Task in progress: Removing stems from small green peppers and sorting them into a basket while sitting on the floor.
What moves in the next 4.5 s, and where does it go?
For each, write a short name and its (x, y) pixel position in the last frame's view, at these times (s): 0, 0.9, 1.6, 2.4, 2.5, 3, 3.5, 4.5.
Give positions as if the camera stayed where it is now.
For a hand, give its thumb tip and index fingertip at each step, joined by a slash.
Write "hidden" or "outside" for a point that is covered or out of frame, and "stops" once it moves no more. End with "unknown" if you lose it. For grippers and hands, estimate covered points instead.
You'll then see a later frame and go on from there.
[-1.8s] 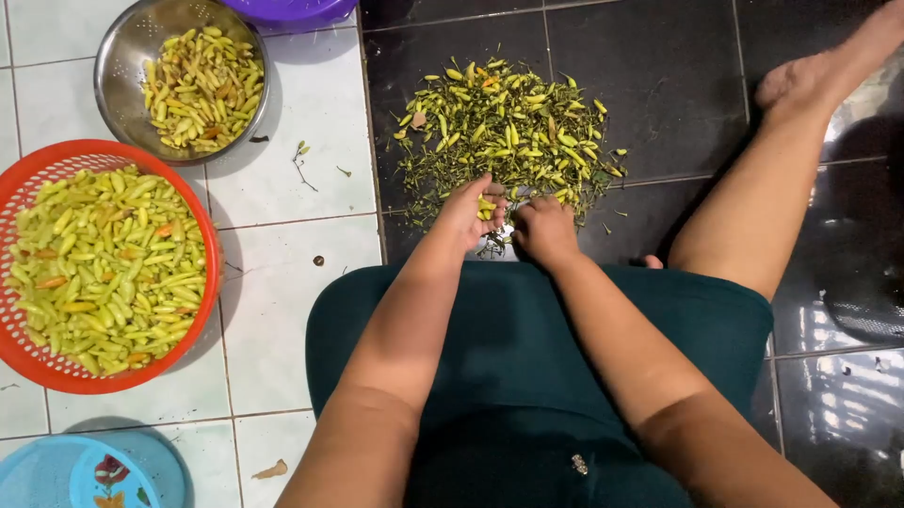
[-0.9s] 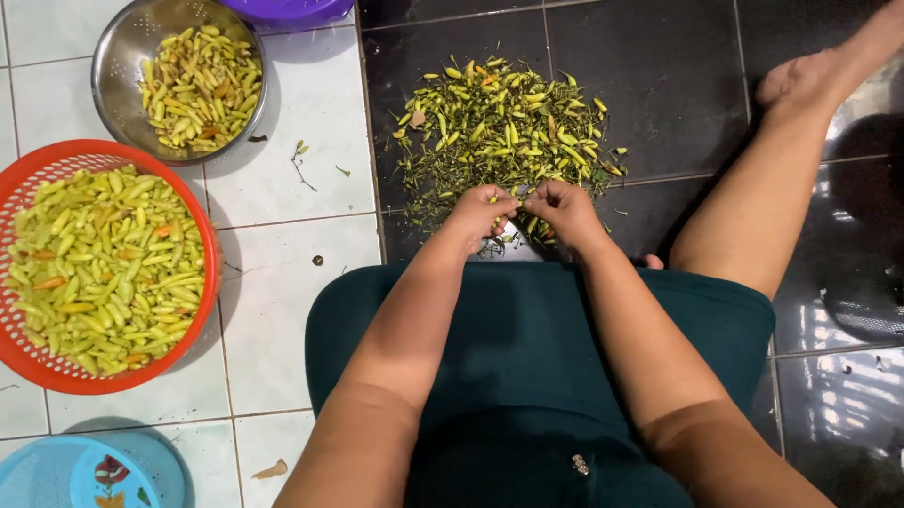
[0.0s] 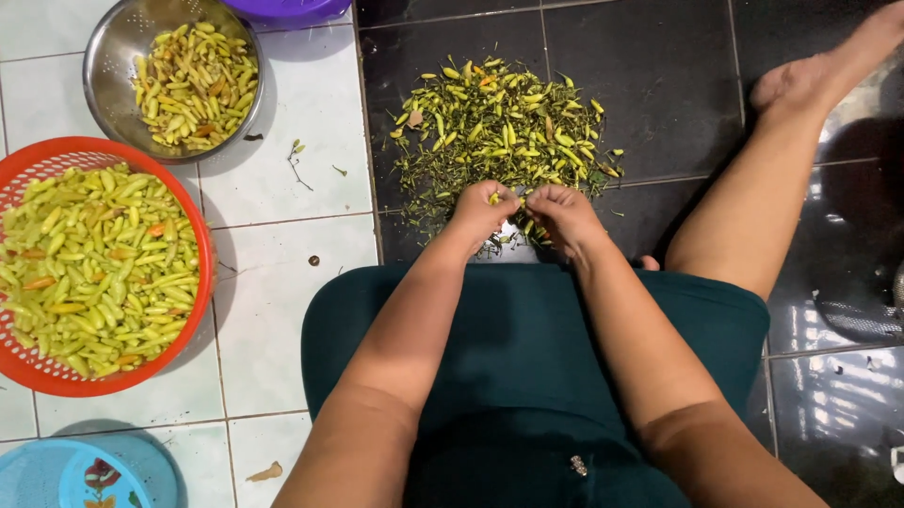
handful of small green peppers: (494, 200) (491, 199) (492, 202) (507, 220) (505, 215) (500, 208) (505, 216) (506, 216)
left hand: (518, 201)/(515, 199) (501, 187)/(501, 187) (513, 200)/(511, 200) (529, 201)/(528, 205) (519, 197)/(522, 197) (514, 179)/(519, 191) (521, 194)/(520, 200) (521, 203)/(525, 198)
right hand: (526, 199)/(530, 203) (542, 202)/(545, 178) (542, 199)/(542, 194) (554, 186)/(559, 170) (567, 198)/(573, 189) (540, 212)/(546, 197) (553, 187)/(560, 189) (576, 198)/(577, 189)

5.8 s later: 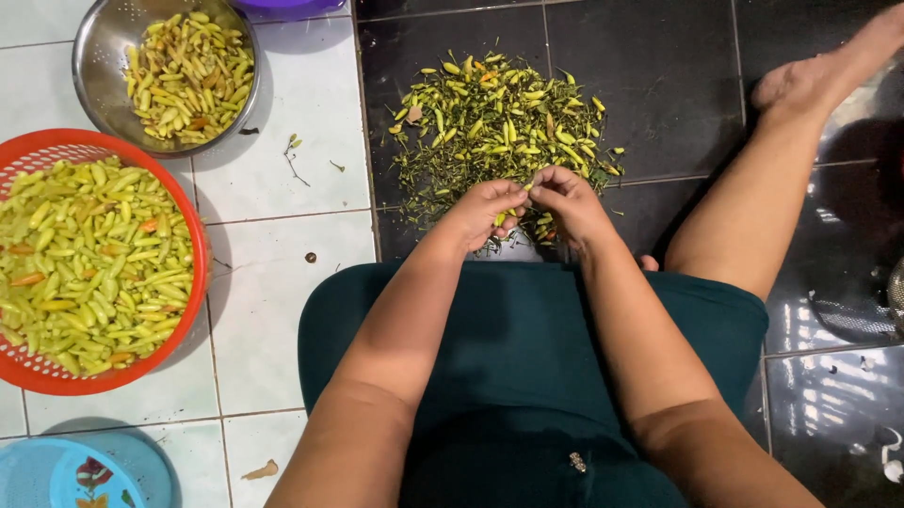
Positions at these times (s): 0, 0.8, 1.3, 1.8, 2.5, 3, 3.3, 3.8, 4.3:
left hand: (527, 193)/(526, 197) (526, 195)/(527, 204) (521, 195)/(527, 191) (524, 205)/(521, 204) (526, 200)/(519, 204) (524, 200)/(523, 195) (523, 202)/(530, 188) (534, 212)/(531, 209) (534, 202)/(530, 207)
right hand: (524, 189)/(529, 182) (537, 174)/(548, 189) (540, 230)/(543, 208) (544, 197)/(543, 189) (531, 202)/(538, 206) (533, 237)/(544, 226) (542, 216)/(544, 213) (539, 206)/(548, 202) (565, 176)/(573, 179)

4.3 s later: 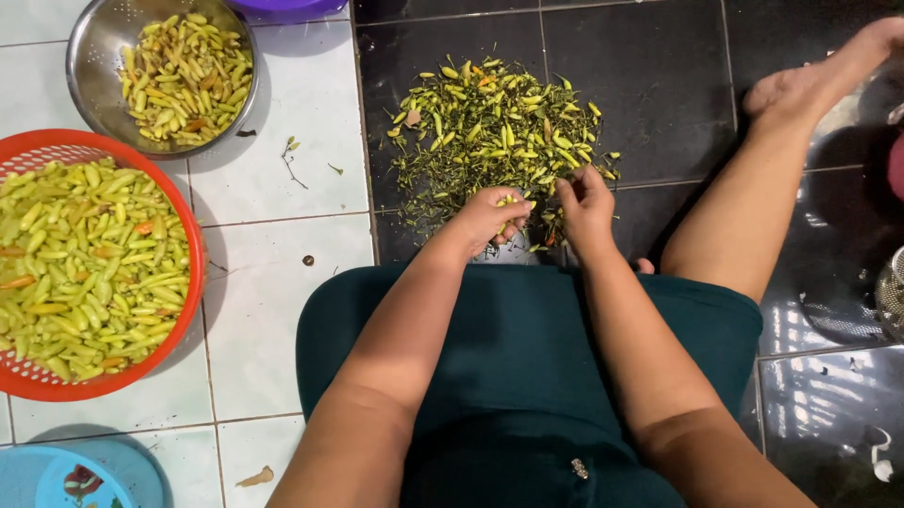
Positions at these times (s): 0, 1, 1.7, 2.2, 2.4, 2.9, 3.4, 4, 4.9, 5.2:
handful of small green peppers: (506, 207) (497, 201) (501, 200) (450, 173) (317, 175) hidden hidden hidden hidden hidden
left hand: (532, 205)/(527, 210) (525, 203)/(514, 208) (520, 213)/(511, 210) (476, 174)/(464, 177) (329, 148)/(318, 158) outside (491, 216)/(490, 222) (513, 238)/(510, 239) (498, 229)/(495, 242) (241, 206)/(240, 205)
right hand: (562, 180)/(569, 183) (538, 203)/(541, 204) (537, 199)/(548, 205) (541, 250)/(538, 237) (545, 243)/(549, 232) (543, 223)/(544, 225) (529, 231)/(537, 224) (510, 242)/(519, 233) (518, 224)/(523, 228) (541, 218)/(544, 220)

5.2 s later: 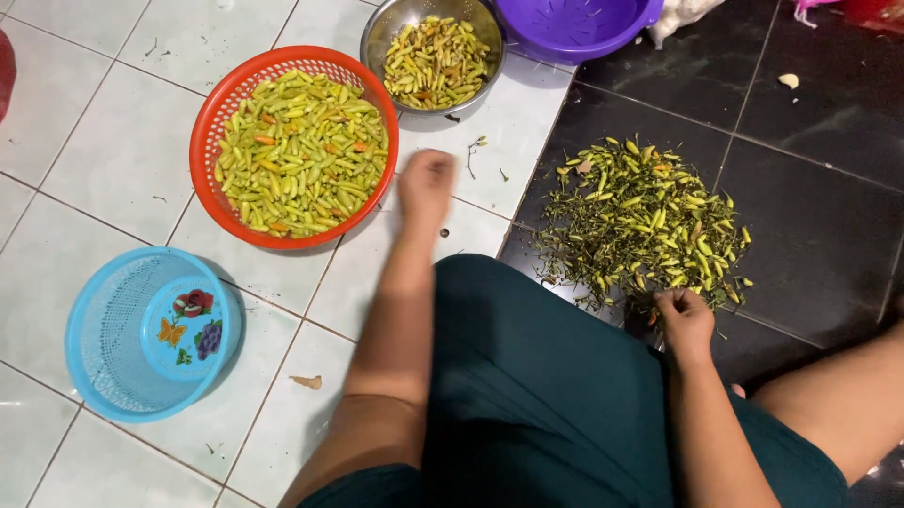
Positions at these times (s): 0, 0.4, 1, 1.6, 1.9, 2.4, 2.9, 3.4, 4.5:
left hand: (450, 160)/(450, 160) (289, 141)/(287, 135) (338, 114)/(336, 114) (354, 132)/(352, 130) (364, 132)/(357, 133) (364, 149)/(348, 125) (368, 139)/(361, 130) (547, 122)/(530, 70) (635, 274)/(638, 264)
right hand: (659, 295)/(661, 299) (658, 298)/(662, 301) (661, 299)/(662, 303) (657, 299)/(658, 303) (660, 298)/(660, 304) (659, 298)/(656, 306) (658, 297)/(657, 301) (701, 303)/(700, 305) (646, 281)/(649, 274)

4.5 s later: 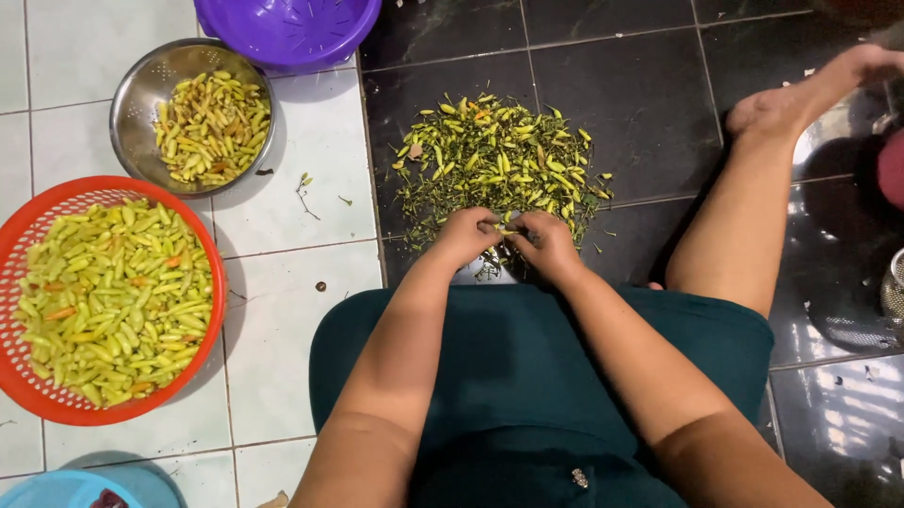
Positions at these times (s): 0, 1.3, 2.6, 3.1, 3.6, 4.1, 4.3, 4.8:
handful of orange and green peppers: hidden hidden hidden hidden hidden (520, 250) (514, 253) (500, 239)
small yellow-green pepper: (504, 230) (437, 166) hidden hidden hidden hidden hidden hidden
left hand: (498, 232)/(498, 219) (435, 178)/(438, 183) (524, 240)/(523, 220) (525, 236)/(524, 229) (503, 225)/(506, 221) (530, 237)/(525, 242) (523, 240)/(522, 239) (486, 197)/(518, 218)
right hand: (511, 233)/(510, 225) (518, 240)/(525, 212) (529, 240)/(532, 237) (535, 237)/(540, 237) (546, 260)/(554, 259) (532, 240)/(532, 230) (551, 219)/(547, 214) (527, 238)/(529, 233)

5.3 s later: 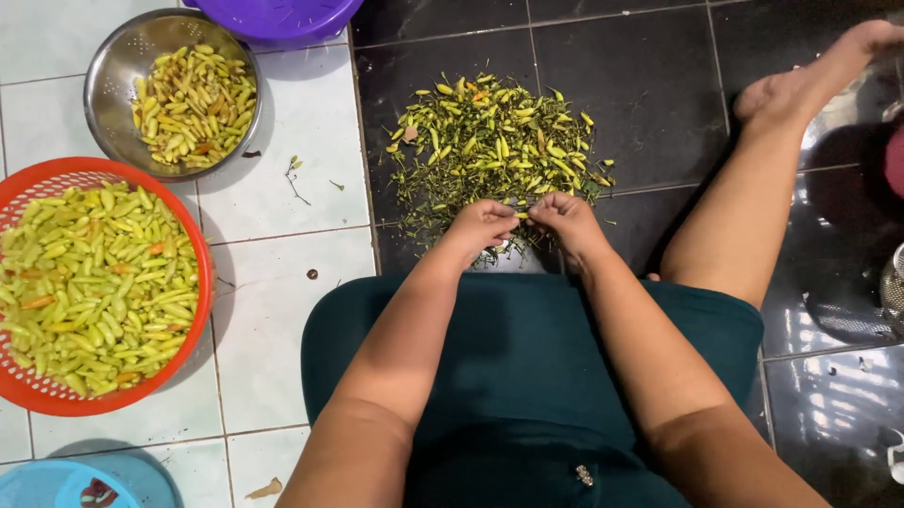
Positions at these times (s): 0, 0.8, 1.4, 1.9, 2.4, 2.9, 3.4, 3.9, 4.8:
left hand: (518, 220)/(512, 212) (518, 215)/(515, 220) (502, 204)/(510, 212) (513, 206)/(514, 218) (522, 218)/(519, 214) (513, 206)/(512, 216) (513, 206)/(509, 217) (504, 200)/(512, 206) (513, 202)/(516, 207)
right hand: (528, 210)/(535, 211) (522, 209)/(527, 209) (576, 208)/(583, 214) (562, 217)/(570, 212) (526, 224)/(530, 212) (520, 217)/(526, 215) (522, 210)/(531, 216) (550, 217)/(562, 218) (523, 218)/(526, 204)

